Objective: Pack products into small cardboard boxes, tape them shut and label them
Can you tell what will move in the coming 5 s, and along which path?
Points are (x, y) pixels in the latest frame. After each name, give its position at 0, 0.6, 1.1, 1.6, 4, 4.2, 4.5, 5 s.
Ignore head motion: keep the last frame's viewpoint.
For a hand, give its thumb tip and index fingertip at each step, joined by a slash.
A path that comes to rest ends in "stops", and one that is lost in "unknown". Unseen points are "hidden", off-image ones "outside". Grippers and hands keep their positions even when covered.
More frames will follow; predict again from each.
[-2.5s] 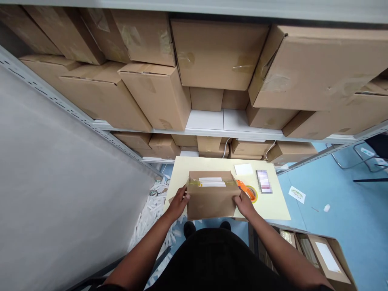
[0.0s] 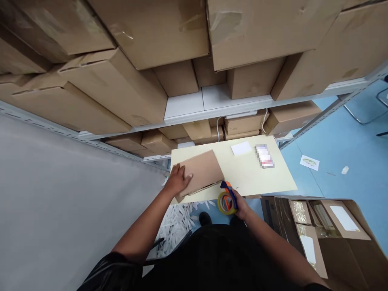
small brown cardboard box: (201, 172) (198, 168) (204, 162) (194, 172) (208, 159) (208, 159) (212, 167) (210, 174)
orange and blue tape dispenser: (230, 191) (224, 171) (223, 200) (226, 176) (251, 203) (245, 182) (232, 134) (204, 102)
left hand: (193, 176)/(189, 169) (203, 193)/(201, 174) (217, 185)/(209, 169) (209, 193)/(209, 174) (224, 171)/(218, 157) (224, 173)/(218, 159) (223, 186)/(221, 170) (213, 198)/(215, 180)

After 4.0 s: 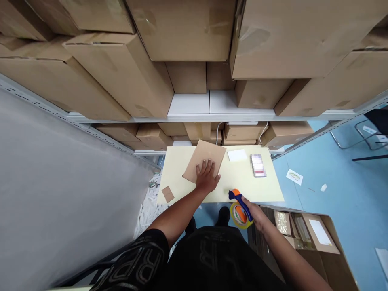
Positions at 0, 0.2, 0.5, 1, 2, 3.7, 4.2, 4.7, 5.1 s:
small brown cardboard box: (205, 162) (205, 161) (208, 169) (205, 177) (204, 180) (210, 181) (210, 181) (211, 184) (210, 184)
orange and blue tape dispenser: (241, 210) (239, 189) (234, 141) (208, 105) (214, 103) stops
left hand: (220, 175)/(215, 161) (220, 177)/(216, 163) (217, 191)/(217, 174) (205, 201)/(210, 183) (181, 191)/(182, 184) (176, 212)/(179, 207) (186, 248)/(187, 239) (178, 279)/(180, 269) (189, 252)/(191, 246)

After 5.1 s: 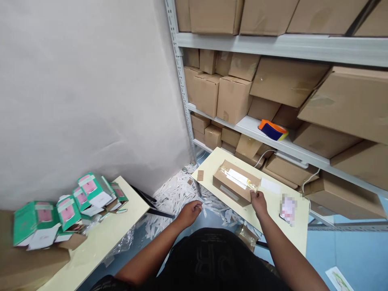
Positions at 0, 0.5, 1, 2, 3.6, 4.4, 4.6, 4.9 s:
small brown cardboard box: (236, 183) (236, 180) (235, 173) (236, 177) (233, 185) stops
white adhesive label: (270, 186) (270, 186) (270, 186) (267, 185) (268, 178) (280, 188) (281, 190) (283, 194)
left hand: (202, 207)/(203, 207) (213, 195)/(215, 194) (217, 171)/(220, 172) (235, 172)/(238, 173) (269, 171)/(265, 171) (274, 181)/(277, 183) (270, 183)/(276, 184) (268, 185)/(276, 185)
right hand: (252, 190)/(253, 193) (252, 189)/(254, 193) (258, 196)/(254, 200) (274, 187)/(276, 190) (275, 180)/(275, 183) (290, 185)/(287, 189) (291, 189)/(291, 194) (294, 195)/(294, 201)

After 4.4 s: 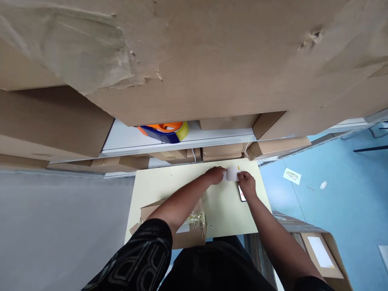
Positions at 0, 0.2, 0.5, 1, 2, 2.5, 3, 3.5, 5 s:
white adhesive label: (232, 174) (234, 174) (238, 177) (238, 179) (261, 197) (179, 233) outside outside outside
left hand: (222, 175)/(227, 171) (221, 179)/(227, 171) (220, 182)/(227, 173) (224, 184)/(230, 171) (230, 180)/(229, 177) (154, 242)/(160, 241) outside outside outside
right hand: (238, 173)/(238, 177) (241, 174)/(243, 180) (247, 178)/(249, 183) (246, 180)/(250, 185) (278, 198)/(279, 202) (214, 234)/(202, 228) outside/(107, 281) outside outside

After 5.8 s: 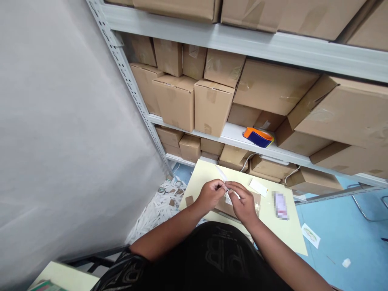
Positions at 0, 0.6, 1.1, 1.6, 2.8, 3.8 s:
white adhesive label: (226, 183) (223, 183) (226, 193) (231, 186) (240, 199) (239, 200)
left hand: (226, 190)/(225, 192) (225, 191)/(224, 194) (217, 198)/(216, 200) unknown
right hand: (230, 192)/(225, 187) (228, 194)/(223, 189) (234, 190)/(230, 191) (244, 187)/(243, 190) (250, 206)/(248, 205) (259, 211)/(257, 211)

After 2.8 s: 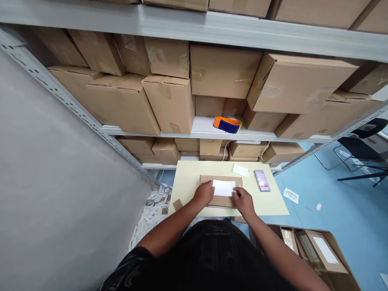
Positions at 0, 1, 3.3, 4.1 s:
small brown cardboard box: (221, 192) (221, 191) outside hidden
left hand: (213, 188)/(213, 188) (207, 194)/(204, 187) (325, 254)/(315, 254) (212, 263)/(211, 259)
right hand: (234, 192)/(232, 191) (243, 193)/(242, 194) outside (272, 246)/(266, 239)

